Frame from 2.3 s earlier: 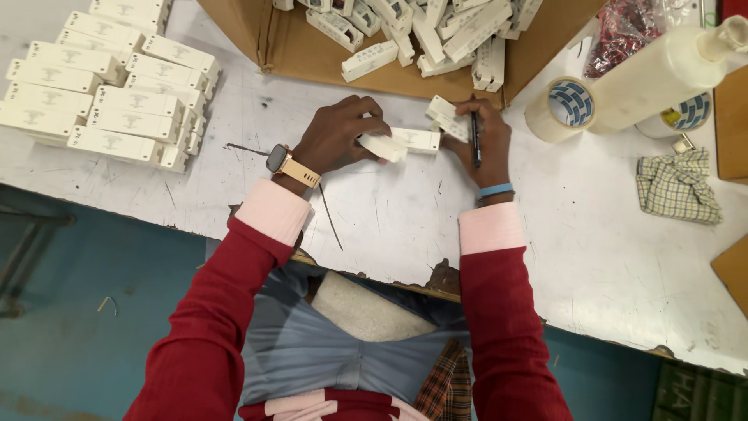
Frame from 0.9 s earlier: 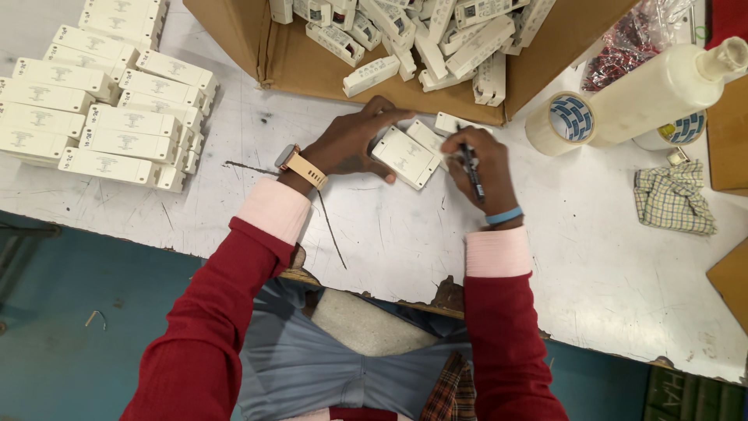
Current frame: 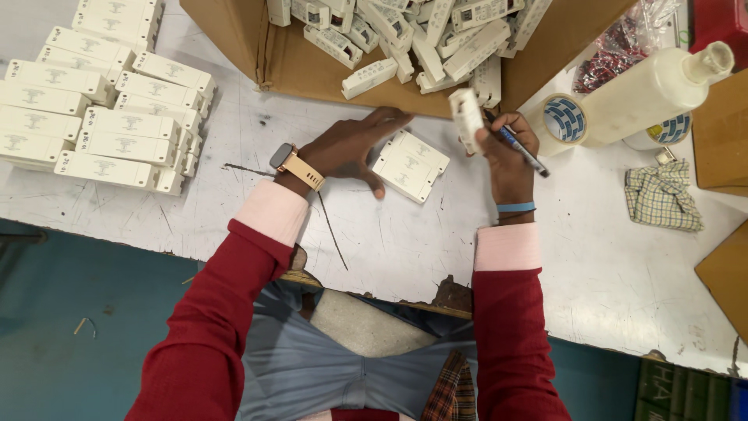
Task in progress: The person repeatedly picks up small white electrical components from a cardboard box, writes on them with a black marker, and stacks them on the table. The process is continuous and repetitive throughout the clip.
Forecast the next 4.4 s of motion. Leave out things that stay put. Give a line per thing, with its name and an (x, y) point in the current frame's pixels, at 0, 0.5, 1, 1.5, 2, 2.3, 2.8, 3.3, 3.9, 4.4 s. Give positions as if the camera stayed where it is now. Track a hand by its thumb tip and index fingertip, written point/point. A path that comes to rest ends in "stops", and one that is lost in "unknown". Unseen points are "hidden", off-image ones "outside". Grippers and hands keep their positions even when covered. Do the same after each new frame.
black marker: (519, 147) (467, 152) (438, 156) (466, 152) (454, 153) (474, 160) (469, 157) (479, 158) (474, 157) (467, 158)
white electrical component: (401, 180) (401, 180) (398, 180) (401, 184) (403, 188) (398, 189) (398, 190) (397, 189) (398, 191) (399, 196)
white electrical component: (413, 165) (411, 164) (407, 164) (410, 168) (411, 172) (407, 175) stops
white electrical component: (423, 151) (420, 148) (415, 148) (419, 153) (419, 156) (417, 160) stops
white electrical component: (467, 120) (434, 135) (425, 133) (428, 136) (426, 141) (426, 144) (427, 146) (426, 143) (426, 147) (422, 149)
left hand: (382, 206)/(413, 113) (382, 201)/(407, 101) (380, 110)/(384, 94) (381, 204)/(397, 110) (382, 211)/(415, 113) (376, 207)/(416, 110) (377, 210)/(415, 118) (373, 208)/(413, 109) (373, 209)/(416, 117) (380, 209)/(414, 116)
right hand: (479, 134)/(492, 128) (425, 149)/(445, 131) (395, 193)/(424, 137) (465, 133)/(452, 123) (444, 128)/(439, 128) (473, 135)/(467, 126) (482, 140)/(462, 128) (490, 138)/(471, 128) (484, 137)/(466, 127) (461, 127)/(457, 124)

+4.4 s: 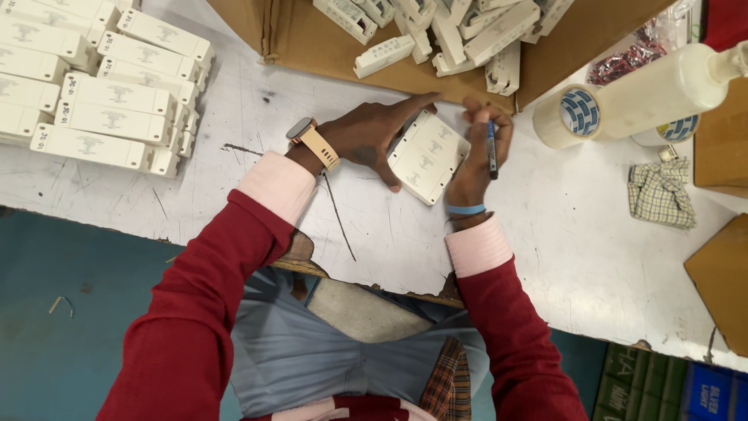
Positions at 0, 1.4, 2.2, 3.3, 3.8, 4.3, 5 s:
black marker: (492, 147) (457, 182) (455, 181) (456, 179) (454, 177) (472, 173) (460, 167)
left hand: (392, 194)/(438, 95) (386, 199)/(438, 119) stops
right hand: (492, 114)/(484, 108) (424, 171)/(421, 178) (423, 171)/(423, 179) (423, 167)/(423, 177) (423, 165)/(423, 175) (441, 156)/(444, 168) (430, 156)/(431, 166)

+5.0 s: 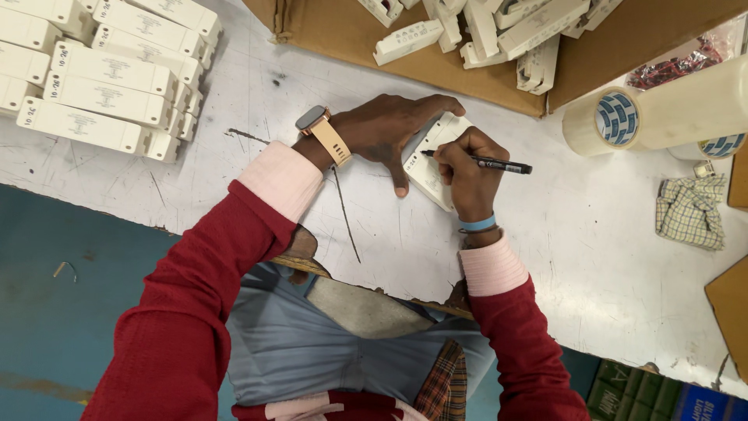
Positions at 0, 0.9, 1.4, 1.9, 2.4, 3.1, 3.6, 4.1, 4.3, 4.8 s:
black marker: (479, 161) (486, 160) (484, 158) (484, 159) (487, 161) (495, 156) (496, 155) (494, 146) stops
right hand: (448, 147)/(448, 159) (453, 146)/(454, 157) (453, 143)/(454, 157) (455, 143)/(454, 155) (457, 144)/(456, 156) (466, 141)/(465, 153) (466, 137)/(465, 148) (461, 131)/(466, 145) stops

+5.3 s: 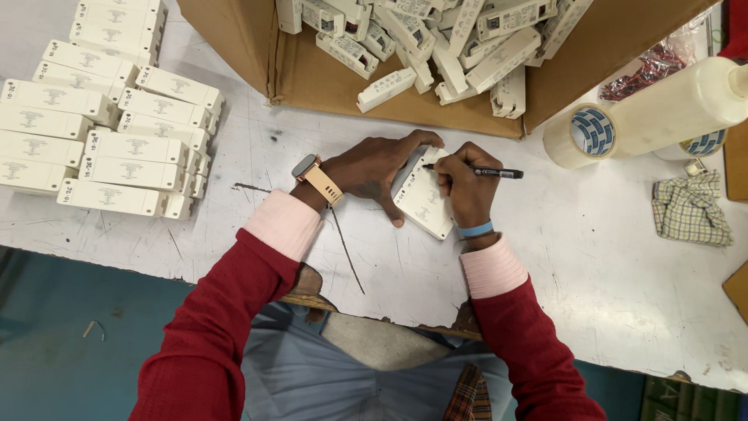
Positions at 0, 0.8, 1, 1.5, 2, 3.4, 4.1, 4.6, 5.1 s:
black marker: (475, 171) (474, 168) (474, 168) (485, 158) (487, 158) (488, 154) (493, 151) (524, 141) (528, 132)
white electrical component: (421, 216) (419, 215) (420, 215) (421, 217) (424, 219) (424, 216) (424, 217) (390, 235) (19, 229)
white electrical component: (432, 200) (431, 198) (432, 199) (432, 200) (435, 202) (435, 200) (434, 200) (394, 210) (22, 159)
white electrical component: (443, 184) (442, 182) (443, 182) (443, 184) (446, 186) (446, 184) (445, 184) (395, 191) outside
white electrical component: (451, 165) (450, 163) (451, 163) (452, 167) (455, 167) (454, 166) (454, 165) (410, 152) (32, 20)
left hand: (396, 228)/(435, 143) (395, 228)/(434, 142) (395, 227)/(435, 143) (396, 229)/(435, 133) (396, 229)/(435, 129) (396, 227)/(435, 129) (396, 227)/(437, 127) (386, 220)/(394, 121) (121, 119)/outside
right hand: (445, 158)/(448, 170) (446, 154)/(448, 169) (447, 157)/(450, 170) (455, 147)/(460, 160) (455, 146)/(460, 159) (459, 142)/(462, 155) (467, 135)/(467, 149) (500, 109)/(503, 113) (503, 102)/(507, 106)

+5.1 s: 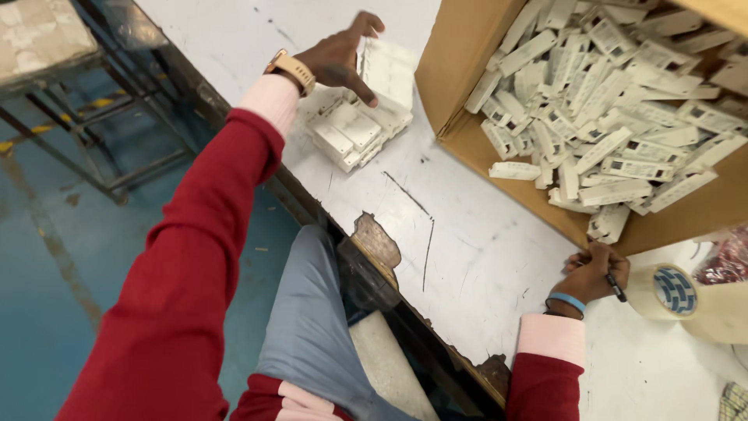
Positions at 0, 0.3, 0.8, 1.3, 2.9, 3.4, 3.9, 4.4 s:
black marker: (610, 278) (604, 269) (602, 264) (600, 261) stops
white electrical component: (383, 101) (383, 109) (367, 103) (353, 116) stops
white electrical component: (387, 85) (389, 96) (377, 94) (364, 107) stops
white electrical component: (389, 70) (394, 82) (388, 84) (375, 98) stops
white electrical component: (392, 55) (398, 69) (398, 74) (399, 79) (384, 90) stops
left hand: (377, 111)/(389, 25) (359, 116)/(403, 51) (369, 106)/(393, 62) (379, 67)/(403, 64) (316, 14)/(314, 25) (321, 22)/(316, 34) (334, 39)/(333, 29) (365, 55)/(368, 34)
right hand: (597, 245)/(599, 249) (590, 239)/(593, 243) (589, 234)/(591, 239) (586, 231)/(589, 235) (584, 231)/(585, 234) stops

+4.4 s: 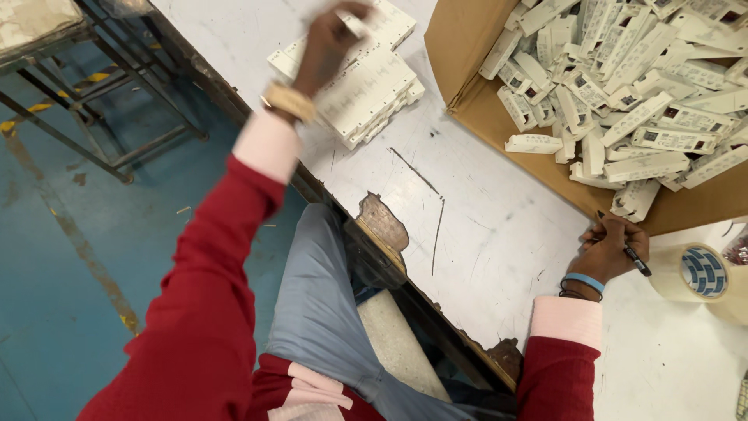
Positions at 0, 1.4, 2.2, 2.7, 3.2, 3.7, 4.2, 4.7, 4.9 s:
black marker: (628, 248) (625, 259) (619, 264) (548, 241) (571, 251) (613, 259) (582, 256) (539, 256) (555, 255)
white electrical component: (533, 144) (533, 144) (534, 156) (526, 215) (558, 221) (585, 219) (546, 221) (530, 222) (551, 220)
white electrical component: (515, 109) (515, 109) (515, 109) (515, 109) (515, 132) (516, 215) (523, 231) (517, 231) (539, 228)
left hand: (377, 24)/(381, 0) (406, 130)/(439, 115) (514, 152)/(517, 140) (498, 190)/(527, 187) (515, 136)/(536, 132) (524, 216)/(540, 195) (507, 228)/(531, 200) (549, 122)/(523, 122) (525, 136)/(506, 131)
right hand: (612, 219)/(614, 222) (609, 230)/(610, 234) (609, 233)/(609, 236) (517, 228)/(542, 212) (552, 226)/(574, 219) (582, 229)/(607, 224) (537, 230)/(575, 218) (500, 243)/(542, 219) (522, 234)/(565, 219)

